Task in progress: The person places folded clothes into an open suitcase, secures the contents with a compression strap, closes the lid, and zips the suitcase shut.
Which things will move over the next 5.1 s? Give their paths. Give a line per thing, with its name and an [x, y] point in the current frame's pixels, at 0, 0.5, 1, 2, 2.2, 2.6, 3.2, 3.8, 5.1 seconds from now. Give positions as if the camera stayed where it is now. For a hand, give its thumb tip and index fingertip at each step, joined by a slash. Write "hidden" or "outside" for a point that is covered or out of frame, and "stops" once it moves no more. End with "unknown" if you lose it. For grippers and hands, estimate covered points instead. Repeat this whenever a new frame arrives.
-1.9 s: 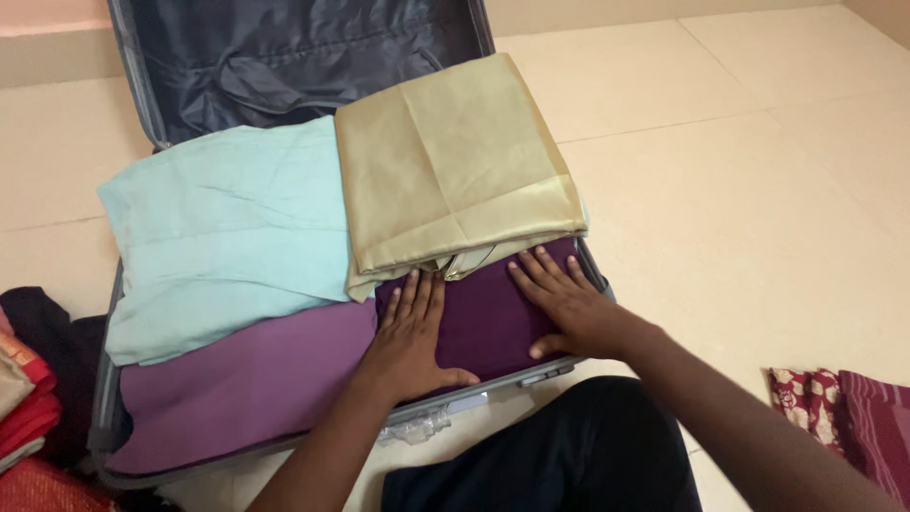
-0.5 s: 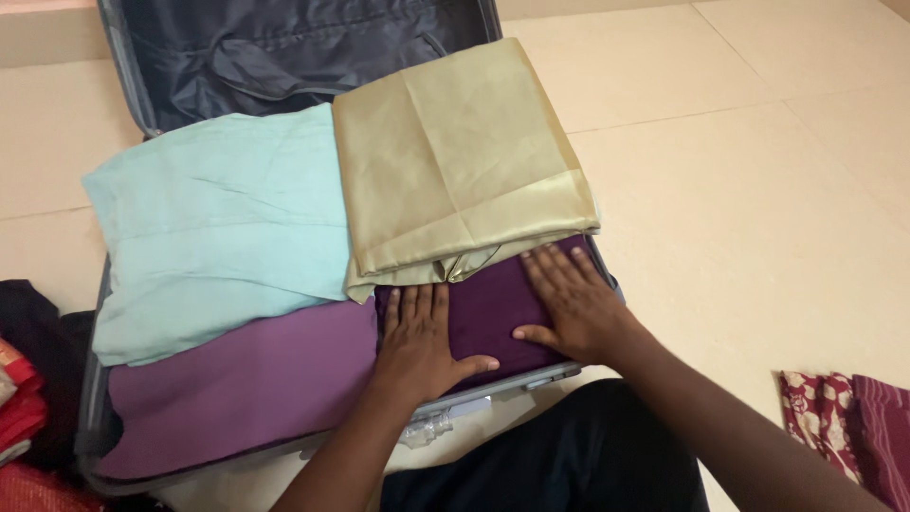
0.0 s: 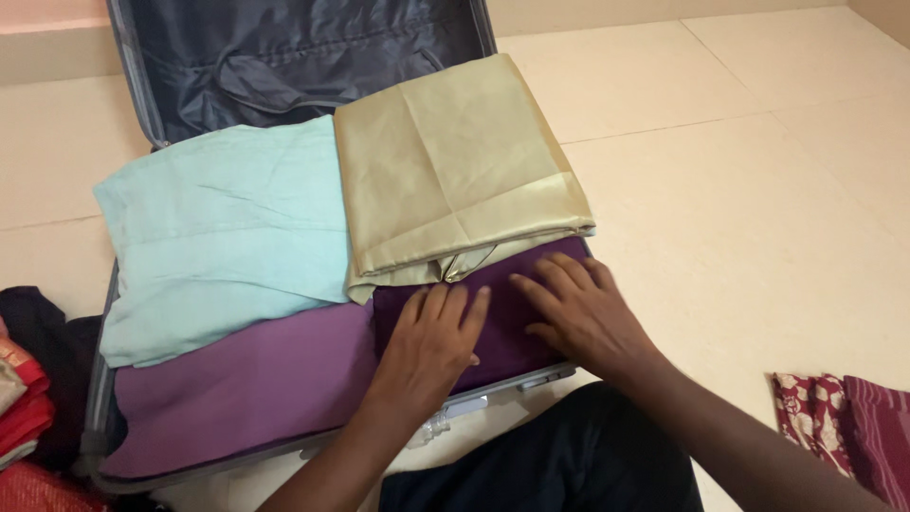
maroon striped folded cloth: [882, 434] [882, 434] [882, 434] [882, 434] [882, 434] [882, 434] [882, 434] [882, 434] outside
left hand: [479, 362]/[486, 286] [498, 352]/[456, 244] [493, 342]/[424, 244] [481, 360]/[422, 248] [479, 365]/[422, 248] [488, 351]/[427, 247] [485, 361]/[431, 246] [666, 326]/[644, 242] [867, 442]/[901, 360]
right hand: [530, 337]/[516, 272] [508, 320]/[539, 213] [522, 321]/[570, 221] [552, 350]/[554, 238] [557, 340]/[560, 240] [530, 341]/[533, 222] [541, 346]/[544, 236] [714, 285]/[740, 233] outside

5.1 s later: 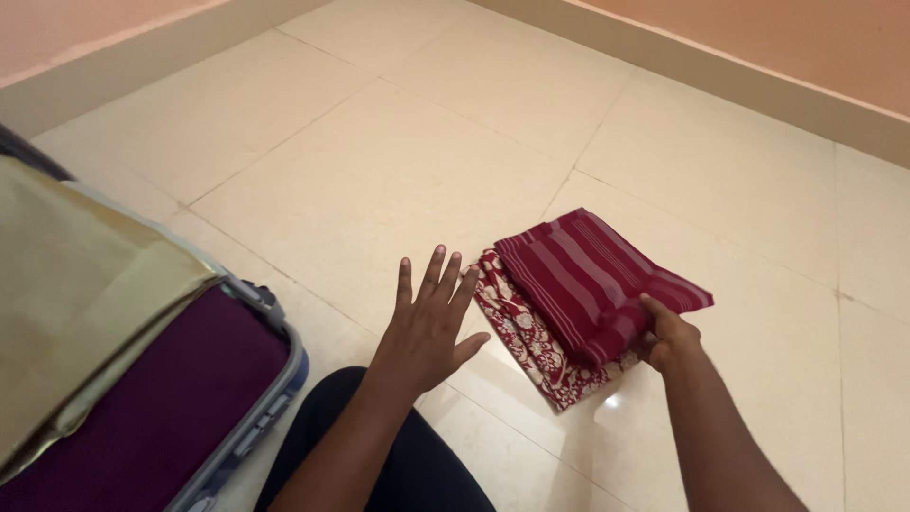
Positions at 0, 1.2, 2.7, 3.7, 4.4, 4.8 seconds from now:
maroon striped folded cloth: [594, 282] outside [43, 489] [62, 486] [88, 494] [98, 469]
left hand: [486, 339]/[470, 269] outside outside outside outside outside
right hand: [641, 296]/[643, 309] outside [224, 330]/[227, 324] [215, 355]/[236, 301] [200, 364]/[221, 310] [195, 342]/[215, 290]

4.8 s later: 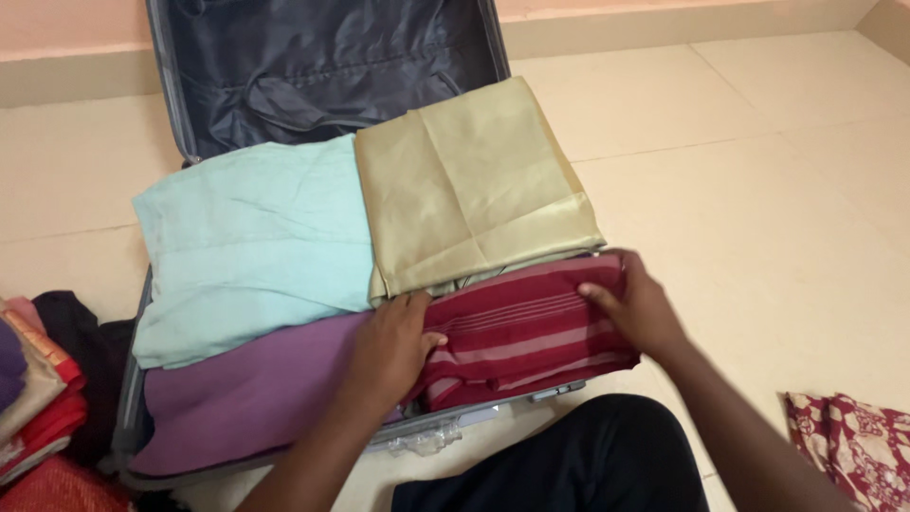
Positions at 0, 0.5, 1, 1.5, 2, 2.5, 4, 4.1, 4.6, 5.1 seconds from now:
maroon striped folded cloth: [523, 331] [514, 324] [517, 329] [514, 330] [502, 331] [512, 327] stops
left hand: [446, 338]/[428, 295] [525, 382]/[526, 295] [514, 392]/[522, 303] [514, 389]/[521, 303] [511, 392]/[504, 309] [521, 394]/[513, 299] [502, 342]/[474, 261] [514, 343]/[477, 251] [614, 341]/[584, 231] [871, 438]/[848, 333]
right hand: [585, 282]/[611, 251] [570, 285]/[605, 241] [575, 301]/[612, 242] [574, 292]/[597, 250] [514, 363]/[496, 291] [563, 337]/[564, 265] [539, 281]/[576, 215] [545, 290]/[582, 213] [674, 298]/[723, 230] outside

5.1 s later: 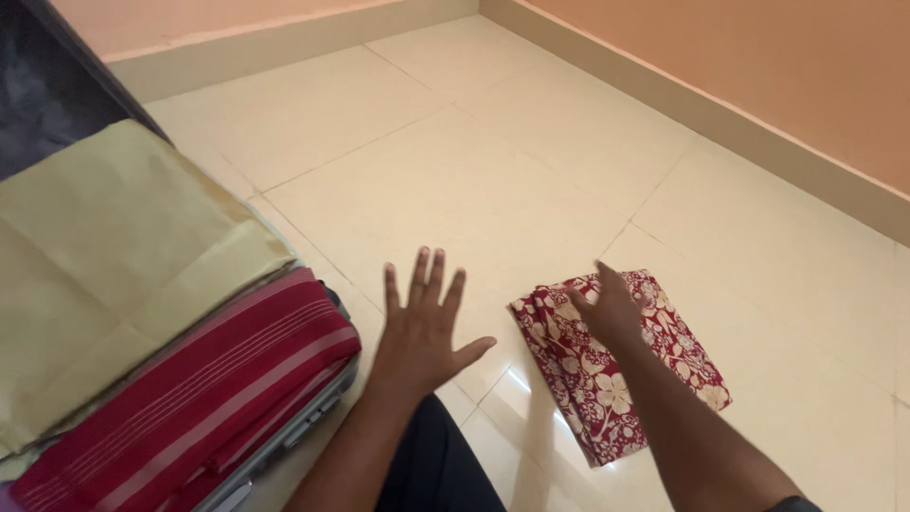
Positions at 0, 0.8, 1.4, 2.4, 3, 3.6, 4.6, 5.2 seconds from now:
red floral folded cloth: [619, 363] [616, 359] [414, 252] outside outside outside outside outside
left hand: [493, 341]/[458, 269] [477, 331]/[463, 312] [378, 276]/[288, 134] outside outside outside outside outside
right hand: [567, 292]/[599, 264] [671, 364]/[671, 372] [425, 201]/[385, 160] [17, 375]/[26, 319] outside outside outside outside

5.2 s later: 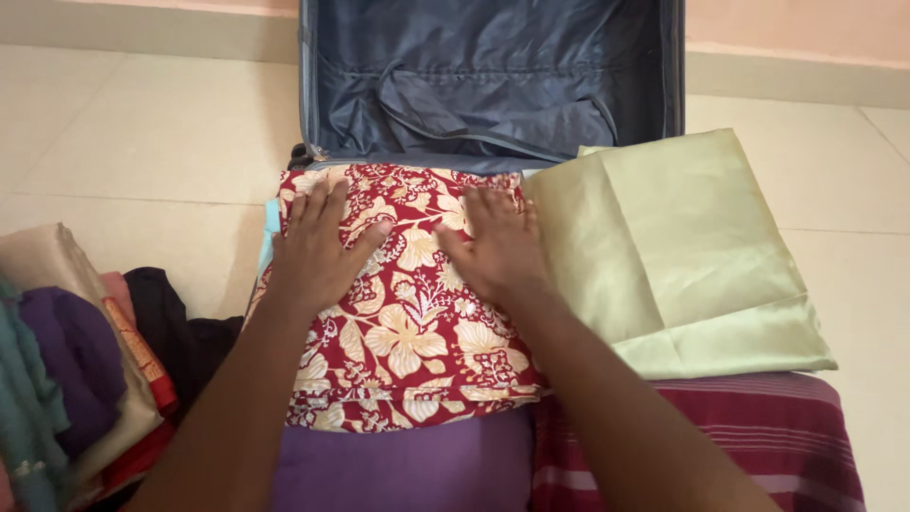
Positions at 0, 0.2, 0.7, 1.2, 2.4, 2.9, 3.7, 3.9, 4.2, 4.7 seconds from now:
gray suitcase: [519, 256] [519, 256] [519, 256] [519, 256] [504, 263] [551, 271] [536, 251] stops
gray fabric divider flap: [495, 117] [495, 117] [495, 117] [495, 117] [495, 117] [495, 117] [495, 117] [495, 117] [495, 117] [512, 124]
left hand: [387, 228]/[338, 181] [385, 229]/[334, 180] [394, 266]/[357, 193] [398, 355]/[378, 275] [272, 298]/[274, 310] [325, 304]/[329, 301] [525, 269]/[486, 199] [527, 274]/[484, 207] [522, 283]/[487, 204] [486, 173]/[471, 164]
right hand: [438, 225]/[473, 183] [460, 226]/[498, 191] [391, 359]/[417, 269] [451, 354]/[475, 269] [765, 359]/[743, 324] [777, 330]/[775, 315] [615, 277]/[650, 201] [603, 272]/[636, 207] [529, 286]/[540, 227] [530, 284]/[542, 227]

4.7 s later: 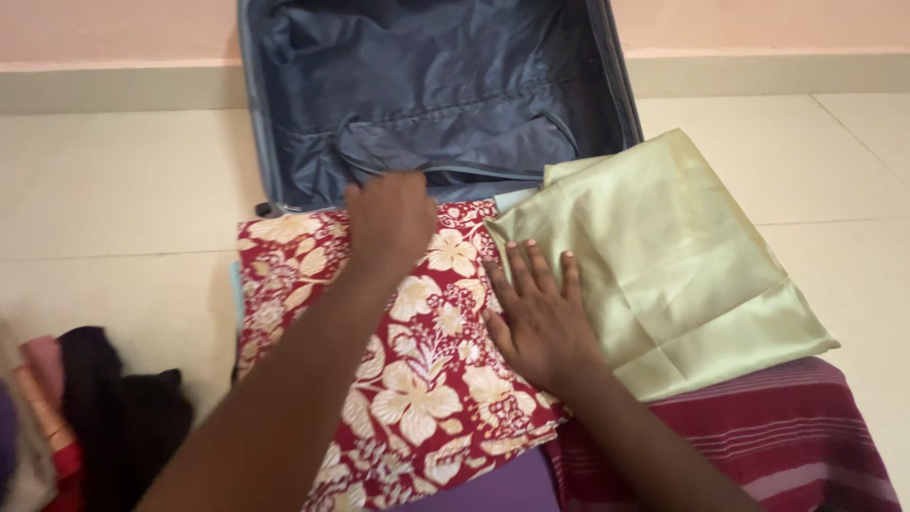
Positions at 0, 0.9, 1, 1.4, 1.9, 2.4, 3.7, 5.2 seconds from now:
gray fabric divider flap: [455, 154] [586, 79] [613, 63] [585, 293] [555, 311] [531, 296] [531, 304] [531, 304]
gray compression strap with black buckle: [227, 418] [227, 418] [227, 418] [227, 418] [227, 418] [227, 418] [374, 298] [394, 297]
right hand: [488, 314]/[495, 255] [500, 293]/[510, 243] [605, 239]/[567, 207] [763, 281]/[730, 276] [801, 345]/[785, 353] [728, 375]/[737, 395] [682, 347]/[751, 264] [748, 361]/[729, 357]

